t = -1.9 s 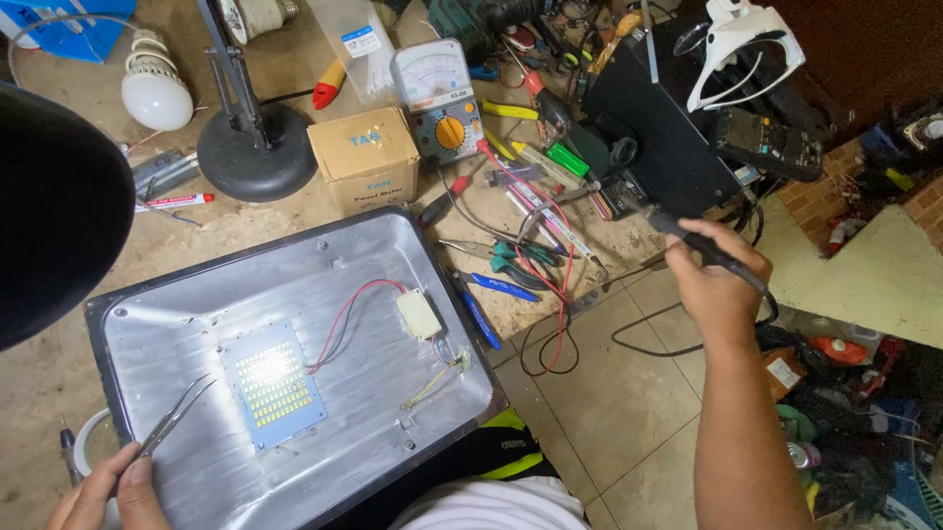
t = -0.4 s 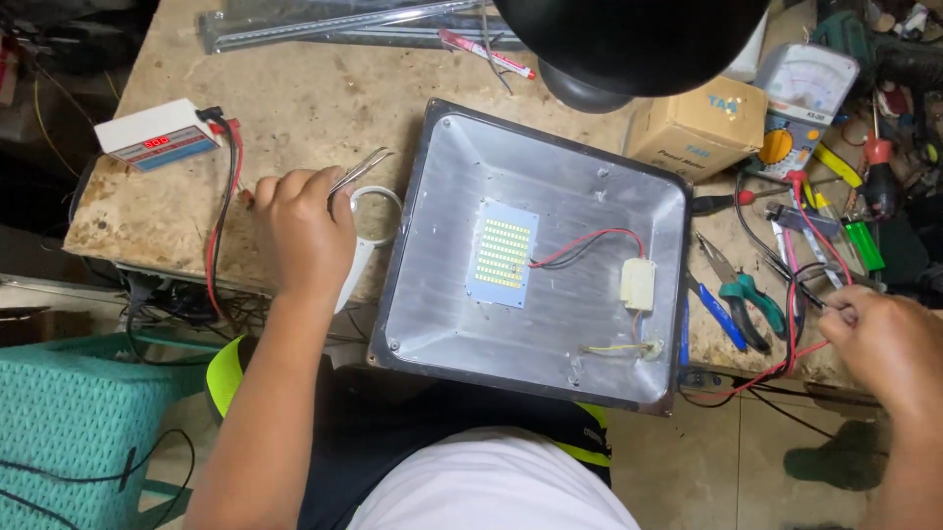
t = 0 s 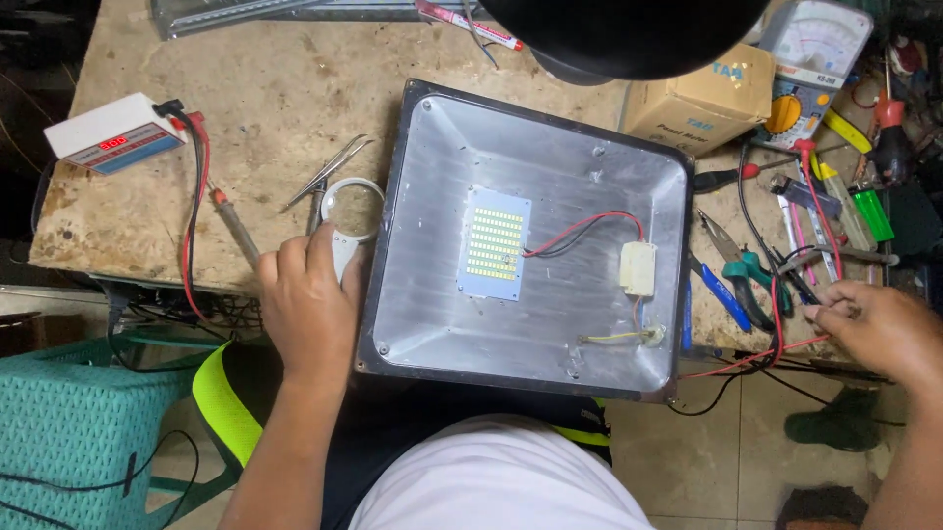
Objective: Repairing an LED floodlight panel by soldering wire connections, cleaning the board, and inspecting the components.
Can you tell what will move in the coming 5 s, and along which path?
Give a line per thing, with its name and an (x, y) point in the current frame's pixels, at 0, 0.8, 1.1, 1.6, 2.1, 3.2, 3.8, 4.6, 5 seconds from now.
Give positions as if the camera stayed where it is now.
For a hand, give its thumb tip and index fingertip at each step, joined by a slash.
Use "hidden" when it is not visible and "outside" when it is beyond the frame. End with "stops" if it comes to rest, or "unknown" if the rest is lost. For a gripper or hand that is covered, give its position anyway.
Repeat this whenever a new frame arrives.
white magnifying glass: (346, 236) (299, 208) (260, 168) (463, 274) (477, 285) (470, 284) stops
black straight tweezers: (803, 289) (804, 312) (852, 299) (706, 248) (591, 267) stops
left hand: (357, 252)/(329, 224) (279, 217)/(299, 214) (246, 185)/(258, 167) (442, 290)/(447, 253) (445, 291)/(468, 267) stops
right hand: (806, 309)/(825, 303) (819, 344)/(829, 336) (843, 288)/(857, 337) (713, 250)/(701, 228) (568, 260)/(557, 253) (553, 264)/(554, 263) stops

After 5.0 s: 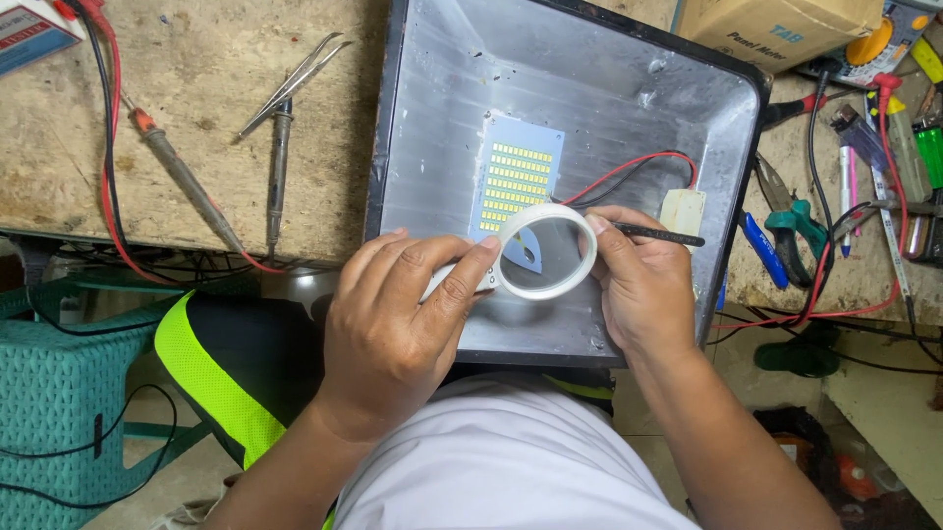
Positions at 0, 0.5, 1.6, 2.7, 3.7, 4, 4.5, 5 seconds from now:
white magnifying glass: (501, 266) (493, 272) (496, 258) (495, 258) (495, 258) (496, 258) (499, 259) (482, 255)
black straight tweezers: (631, 228) (634, 261) (636, 214) (632, 215) (635, 216) (635, 216) (659, 223) outside
left hand: (465, 269)/(493, 242) (458, 269)/(491, 244) (457, 260)/(492, 232) (463, 260)/(490, 233) (464, 259)/(491, 232) (465, 258)/(493, 231) (464, 265)/(491, 237) (471, 258)/(468, 226)
right hand: (593, 219)/(587, 215) (582, 241)/(585, 236) (598, 206)/(590, 210) (584, 212)/(567, 219) (593, 212)/(578, 225) (584, 212)/(570, 217) (619, 215)/(621, 217) outside

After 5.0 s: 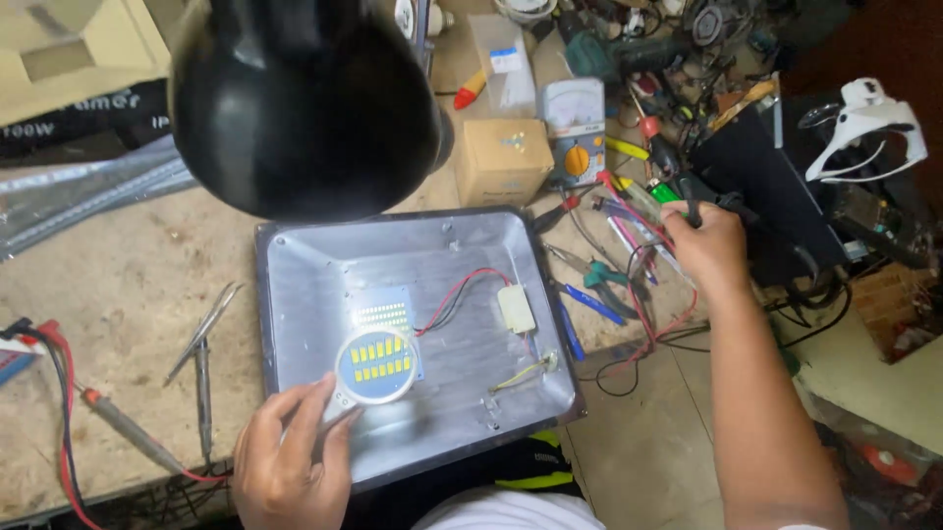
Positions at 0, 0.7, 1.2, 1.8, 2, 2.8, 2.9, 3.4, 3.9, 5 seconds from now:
black soldering iron: (766, 225) (766, 225) (766, 225) (766, 225) (766, 225) (766, 225) (766, 225) hidden hidden (787, 235)
white magnifying glass: (351, 395) (339, 398) (325, 415) (310, 390) (277, 403) (281, 399) (279, 398) (343, 387) (370, 389) (380, 400)
black straight tweezers: (690, 203) (655, 80) (454, 94) hidden hidden (731, 203) (684, 212) (675, 238) (669, 254) hidden
wooden paintbrush with red tip: hidden hidden hidden (645, 73) (487, 300) (601, 209) (565, 229) (703, 187) (631, 222) (631, 222)
left hand: (347, 400)/(330, 379) (341, 420)/(317, 385) (322, 420)/(297, 396) (317, 400)/(289, 380) (288, 411)/(251, 395) (300, 403)/(257, 388) (302, 403)/(254, 388) (347, 403)/(327, 376) (360, 405)/(355, 374) (369, 418)/(367, 389)
right hand: (670, 213)/(667, 211) (643, 92)/(641, 94) (477, 110)/(464, 90) (662, 70)/(663, 63) (534, 250)/(533, 251) (670, 214)/(680, 219) (625, 230)/(632, 229) (732, 237)/(744, 224) (654, 295)/(659, 228) (808, 236)/(793, 234)

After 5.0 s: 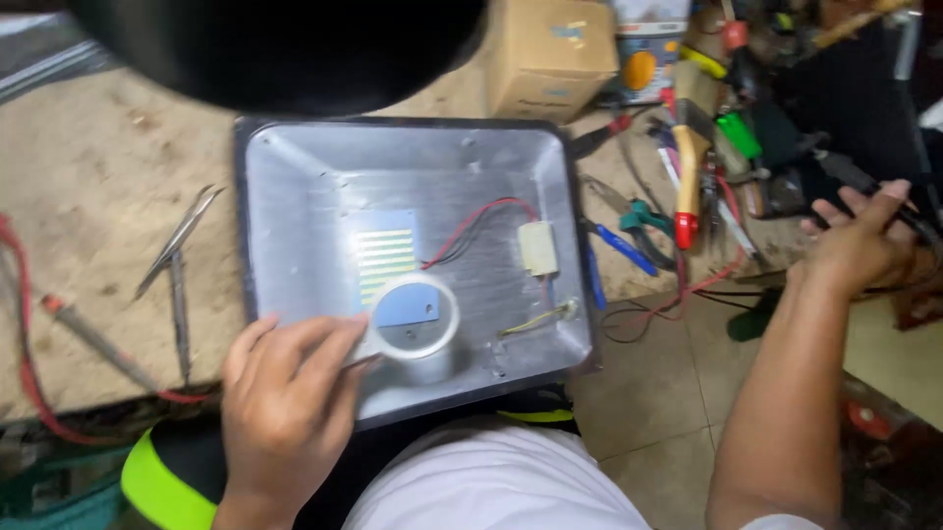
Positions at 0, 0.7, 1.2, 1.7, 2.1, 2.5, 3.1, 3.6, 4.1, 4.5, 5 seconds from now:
black soldering iron: (865, 185) (861, 248) (872, 236) (753, 161) (533, 338) (486, 354) (473, 349) (476, 349) (470, 341) (481, 335) (471, 350)
white magnifying glass: (374, 337) (357, 333) (360, 336) (372, 336) (373, 335) (375, 333) (372, 333) (365, 334) (208, 348) (219, 292) (219, 292)
left hand: (361, 355)/(360, 325) (348, 347)/(348, 315) (357, 347)/(349, 320) (353, 352)/(346, 321) (353, 350)/(346, 319) (349, 347)/(344, 313) (351, 344)/(347, 315) (340, 342)/(334, 315) (210, 362)/(167, 343) (221, 417)/(223, 406) (334, 392)/(316, 374)
right hand: (900, 190)/(875, 186) (873, 249)/(867, 238) (876, 246)/(876, 232) (814, 273)/(797, 240) (540, 360)/(556, 330) (492, 377)/(495, 363) (483, 377)/(485, 359) (486, 372)/(490, 356) (486, 373)/(489, 357) (485, 365)/(494, 351) (478, 374)/(481, 361)

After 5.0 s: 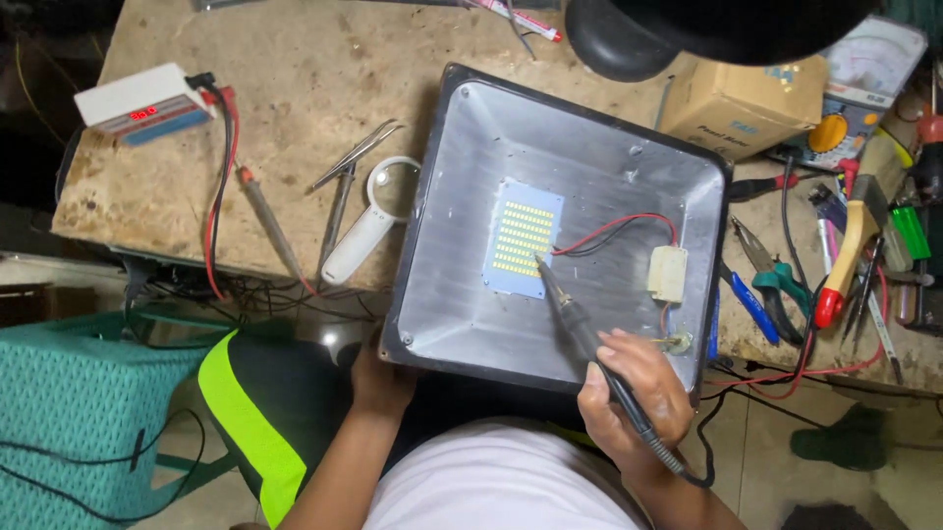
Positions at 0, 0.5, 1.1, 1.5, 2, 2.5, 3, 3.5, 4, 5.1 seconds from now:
thin solder wire: hidden (334, 350) (526, 236) (532, 242) (531, 241) (529, 244) (527, 212) hidden hidden (526, 249)
left hand: (409, 346)/(398, 324) (202, 377)/(244, 371) (515, 229)/(504, 231) (519, 234)/(511, 238) (523, 240)/(513, 241) (522, 243)/(513, 241) (511, 210)/(502, 206) (373, 250)/(339, 250) (403, 242)/(399, 247) (510, 249)/(510, 254)

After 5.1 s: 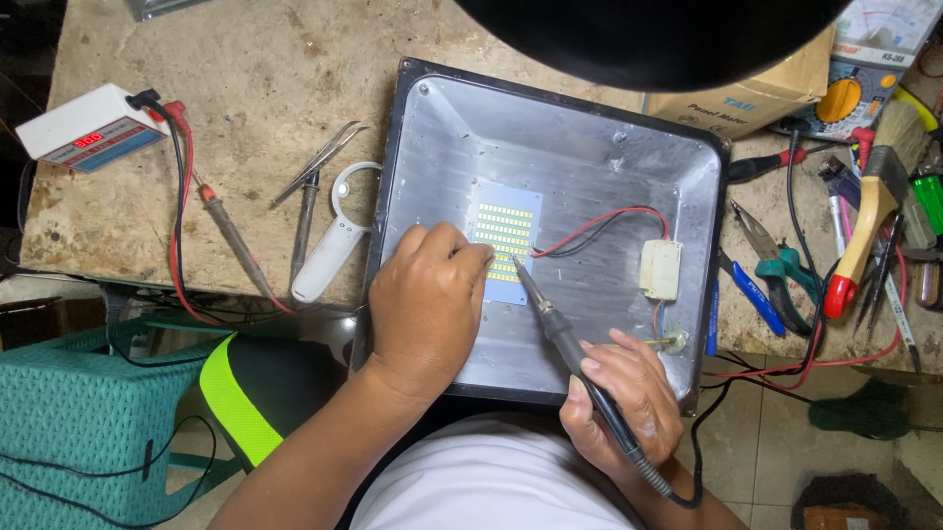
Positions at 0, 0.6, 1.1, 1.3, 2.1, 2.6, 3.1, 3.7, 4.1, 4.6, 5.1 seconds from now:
black soldering iron: (567, 347) (568, 348) (569, 348) (569, 347) (572, 355) (570, 353) (570, 358) (586, 354) (579, 360) stops
white magnifying glass: (345, 227) (345, 227) (347, 227) (345, 225) (492, 288) (481, 293) stops
thin solder wire: (500, 255) (495, 245) (488, 271) (485, 282) (471, 330) (453, 340) (452, 349) stops
left hand: (482, 256)/(483, 261) (477, 251)/(475, 244) (356, 254)/(323, 258) (349, 249)/(323, 261) (461, 308)/(435, 325) (450, 316)/(436, 308) (451, 318)/(419, 328) (455, 319)/(417, 330) (454, 318)/(415, 332) stops

